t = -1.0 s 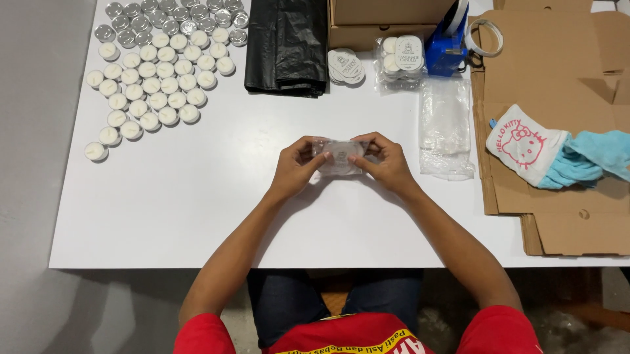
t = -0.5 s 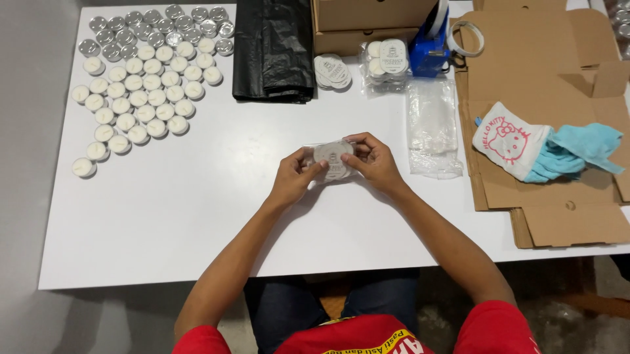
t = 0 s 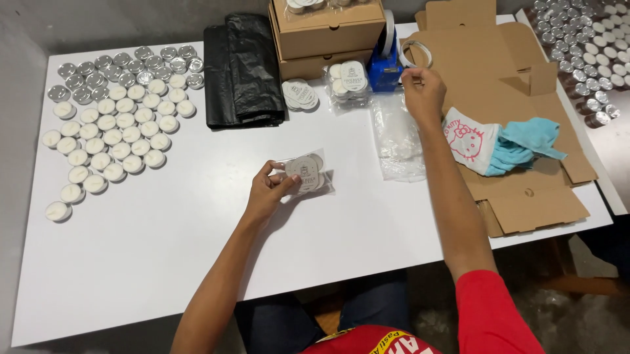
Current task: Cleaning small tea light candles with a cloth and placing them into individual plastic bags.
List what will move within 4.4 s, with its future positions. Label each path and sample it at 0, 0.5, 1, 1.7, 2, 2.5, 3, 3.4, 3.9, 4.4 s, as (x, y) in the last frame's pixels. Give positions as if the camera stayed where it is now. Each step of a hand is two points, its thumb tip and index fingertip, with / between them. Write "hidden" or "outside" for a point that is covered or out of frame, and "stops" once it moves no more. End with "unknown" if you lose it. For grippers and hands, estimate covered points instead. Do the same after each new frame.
small piece of clear tape: hidden hidden hidden hidden hidden (392, 76) (394, 87) (403, 82) (318, 173) (315, 180)
left hand: (297, 178)/(288, 170) (296, 177)/(287, 169) (293, 176)/(285, 169) (291, 175)/(285, 167) (290, 174)/(283, 166) (291, 173)/(283, 166) (292, 174)/(285, 167) (293, 178)/(284, 171) (307, 189)/(306, 188) (312, 200)/(316, 194)
right hand: (404, 74)/(405, 72) (391, 62)/(392, 61) (391, 60)/(400, 62) (400, 72)/(406, 77) (400, 77)/(402, 83) (398, 77)/(398, 82) (390, 86)/(391, 91) (405, 79)/(404, 85) (331, 167)/(319, 173) (319, 179)/(312, 183)

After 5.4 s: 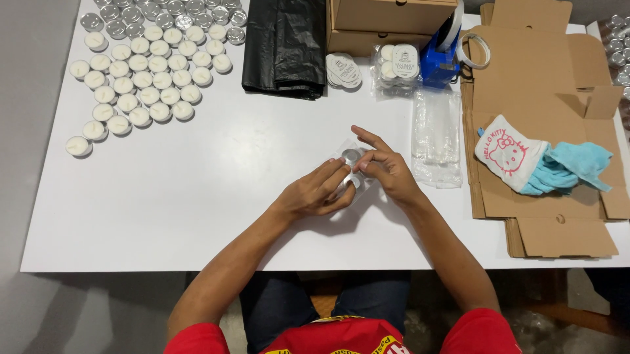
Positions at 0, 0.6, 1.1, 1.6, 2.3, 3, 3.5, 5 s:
clear bag of tea light candles with label: (349, 170) (345, 169) (348, 171) (349, 159) (403, 61) stops
turquoise and white Hello Kitty cloth: (543, 161) (543, 161) (543, 161) (543, 161) (543, 161) (543, 161) (543, 161) (415, 231)
left hand: (347, 188)/(354, 184) (341, 188)/(351, 185) (344, 189)/(355, 187) (339, 171)/(334, 160) (319, 148)/(322, 145) (317, 148)/(322, 145) (294, 135)/(297, 132) (270, 129)/(274, 125)
right hand: (359, 165)/(352, 171) (355, 169)/(348, 165) (356, 177)/(346, 170) (357, 169)/(357, 148) (417, 53)/(425, 44) (398, 78)/(396, 64) (413, 85)/(419, 64) (455, 190)/(455, 184)

